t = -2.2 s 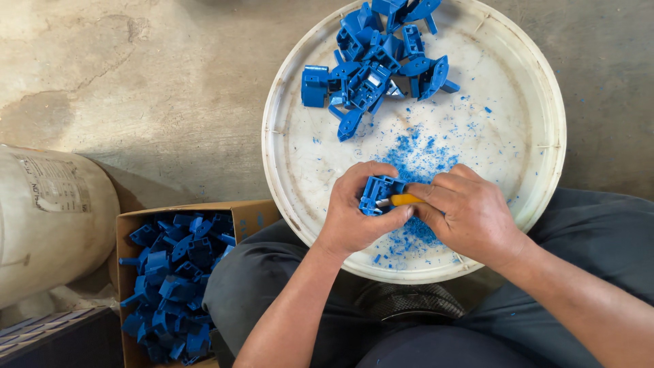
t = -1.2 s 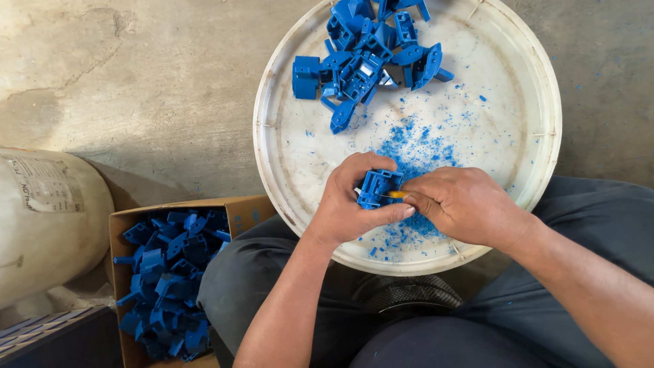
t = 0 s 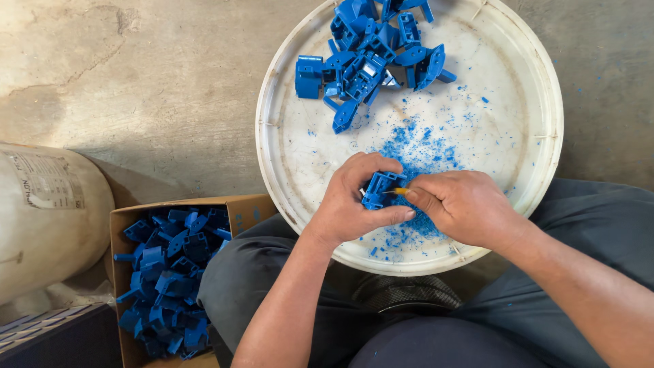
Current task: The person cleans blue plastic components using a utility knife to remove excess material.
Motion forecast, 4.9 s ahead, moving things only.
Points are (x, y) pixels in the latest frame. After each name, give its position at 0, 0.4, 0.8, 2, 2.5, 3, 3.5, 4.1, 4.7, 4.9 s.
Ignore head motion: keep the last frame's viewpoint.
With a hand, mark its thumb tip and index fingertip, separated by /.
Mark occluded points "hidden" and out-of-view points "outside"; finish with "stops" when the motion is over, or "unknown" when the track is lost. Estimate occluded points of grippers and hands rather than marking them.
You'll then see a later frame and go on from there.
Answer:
yellow utility knife: (403, 191) (402, 186) (401, 193) (452, 158) (437, 151) (399, 176) (383, 192) (411, 190) (429, 219) (422, 206)
blue plastic component: (382, 190) (381, 187) (381, 188) (381, 189) (377, 182) hidden hidden (400, 197) (380, 216) (366, 215)
left hand: (411, 218)/(399, 174) (414, 212)/(395, 168) (411, 213)/(395, 170) (390, 209)/(383, 163) (399, 203)/(374, 159) unknown
right hand: (409, 196)/(412, 194) (409, 192)/(415, 194) (412, 200)/(410, 191) (434, 167)/(435, 154) (424, 165)/(422, 147) (396, 206)/(388, 167) (393, 205)/(390, 193) (394, 214)/(402, 168) (406, 238)/(407, 214) (415, 222)/(404, 205)

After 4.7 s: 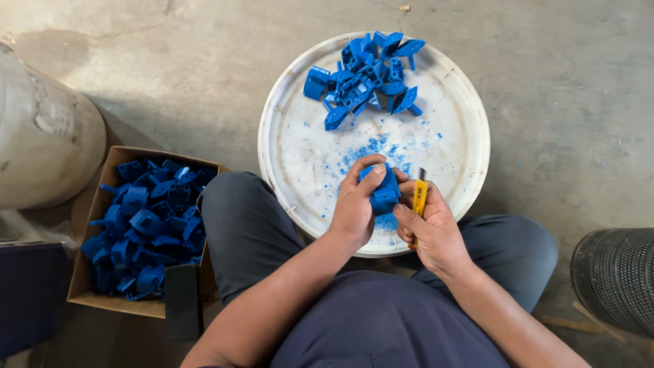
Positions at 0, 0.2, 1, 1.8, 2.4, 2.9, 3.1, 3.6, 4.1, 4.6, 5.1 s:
yellow utility knife: (419, 196) (412, 190) (381, 192) (379, 199) (377, 204) (375, 206) (375, 209) (374, 209) (378, 203) stops
blue plastic component: (380, 189) (369, 187) (363, 197) (351, 278) (358, 206) (357, 204) (356, 205) (353, 195) (345, 184) stops
left hand: (379, 171)/(383, 161) (371, 172)/(372, 163) (365, 183)/(366, 175) (356, 264)/(361, 260) (364, 193)/(364, 188) (362, 192)/(362, 187) (363, 193)/(362, 187) (361, 186)/(357, 178) (355, 180)/(347, 166) stops
right hand: (398, 207)/(401, 191) (404, 201)/(397, 189) (354, 203)/(375, 192) (355, 288)/(373, 288) (352, 209)/(381, 208) (352, 208)/(379, 211) (353, 207)/(378, 212) (351, 208)/(379, 214) (352, 211)/(378, 213) stops

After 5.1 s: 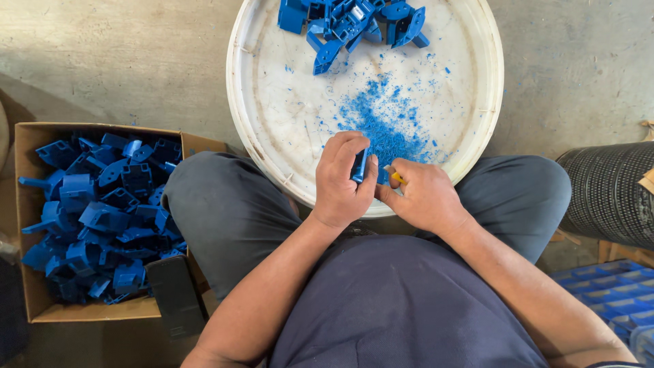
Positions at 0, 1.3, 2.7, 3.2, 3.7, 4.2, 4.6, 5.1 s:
yellow utility knife: (395, 177) (402, 175) (420, 161) (445, 165) (425, 180) (431, 188) (408, 169) (393, 162)
blue plastic component: (326, 55) (326, 55) (326, 55) (326, 55) (332, 63) (348, 104) (373, 164) (359, 176)
left hand: (372, 159)/(367, 142) (369, 158)/(363, 146) (346, 141)/(351, 138) (50, 187)/(53, 177) (343, 88)/(316, 47) (331, 110)/(330, 97) (360, 163)/(364, 145) (356, 175)/(363, 157)
right hand: (373, 190)/(396, 183) (372, 189)/(380, 170) (404, 167)/(402, 160) (423, 167)/(423, 154) (414, 181)/(406, 169) (430, 170)/(411, 167) (412, 172)/(400, 160) (374, 166)/(379, 159)

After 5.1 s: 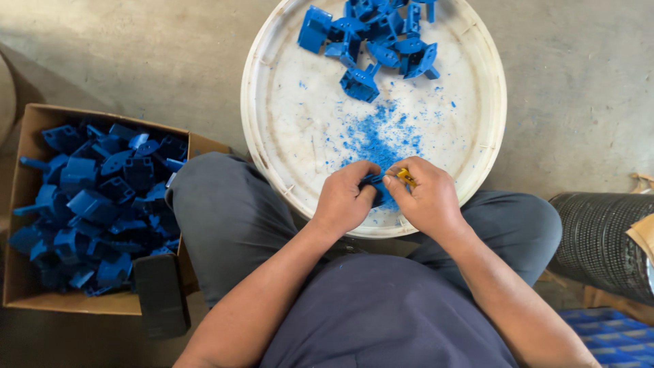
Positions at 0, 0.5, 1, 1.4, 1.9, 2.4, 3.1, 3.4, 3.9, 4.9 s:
yellow utility knife: (405, 177) (429, 169) (411, 184) (395, 198) (389, 199) stops
blue plastic component: (374, 186) (357, 162) (361, 182) (359, 194) (366, 200) stops
left hand: (368, 185)/(376, 170) (349, 165)/(352, 150) (351, 156)/(362, 155) (370, 159)/(369, 157) (379, 169)/(377, 163) stops
right hand: (387, 179)/(392, 172) (407, 168)/(410, 161) (396, 188)/(386, 178) (375, 210)/(380, 189) (358, 228)/(381, 197) (357, 227)/(382, 201) stops

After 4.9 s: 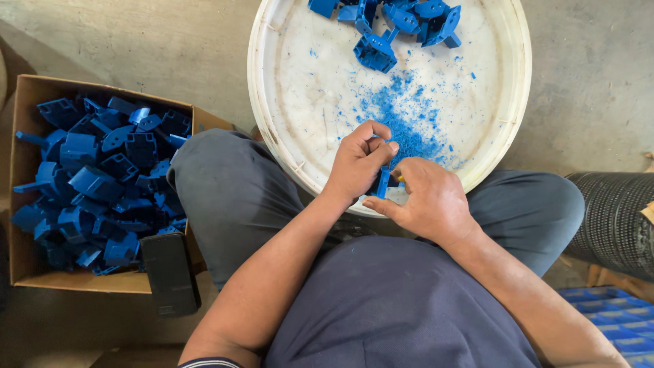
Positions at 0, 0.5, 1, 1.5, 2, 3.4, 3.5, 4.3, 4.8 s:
yellow utility knife: (401, 179) (395, 182) (395, 181) (400, 181) (394, 181) (395, 194) (396, 194) (418, 163) (415, 163)
blue plastic component: (380, 181) (380, 181) (382, 181) (379, 181) (381, 180) (379, 178) (379, 175) (390, 165) (390, 166)
left hand: (395, 148)/(391, 142) (394, 147)/(390, 142) (395, 147)/(392, 142) (393, 148)/(390, 143) (395, 147)/(392, 143) (390, 142)/(386, 140) (387, 141)/(383, 138) (381, 134)/(389, 154) (383, 135)/(385, 155)
right hand: (366, 205)/(398, 180) (367, 203)/(398, 185) (366, 203)/(399, 186) (367, 204)/(399, 186) (367, 201)/(400, 187) (368, 199)/(403, 198) (368, 197)/(404, 198) (382, 188)/(412, 164) (378, 193)/(412, 164)

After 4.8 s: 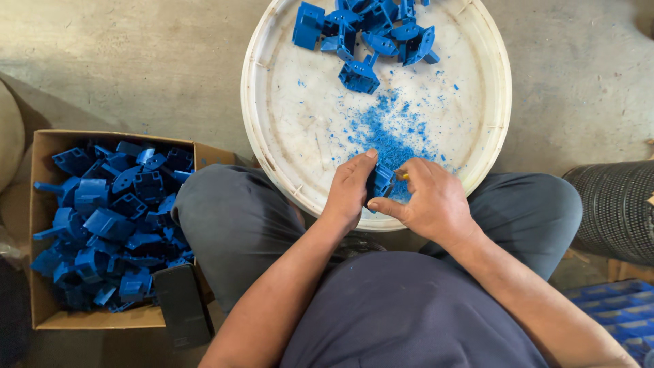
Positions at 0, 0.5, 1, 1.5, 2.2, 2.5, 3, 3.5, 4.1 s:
yellow utility knife: (404, 177) (399, 183) (394, 184) (396, 186) (397, 192) (403, 180) (398, 183) (397, 186) (393, 191)
blue plastic component: (381, 182) (381, 185) (382, 181) (383, 183) (377, 177) (374, 170) (378, 168) (376, 167) (370, 182)
left hand: (371, 153)/(375, 172) (373, 154)/(374, 177) (374, 153)/(377, 175) (375, 153)/(378, 178) (367, 147)/(366, 171) (370, 157)/(371, 163) (372, 168)/(372, 169) (373, 168)/(372, 168) (357, 145)/(364, 163)
right hand: (371, 209)/(401, 179) (368, 212)/(402, 185) (367, 209)/(399, 190) (366, 209)/(404, 195) (374, 193)/(399, 199) (377, 191)/(398, 184) (373, 189)/(401, 190) (374, 186)/(399, 192) (398, 182)/(390, 195)

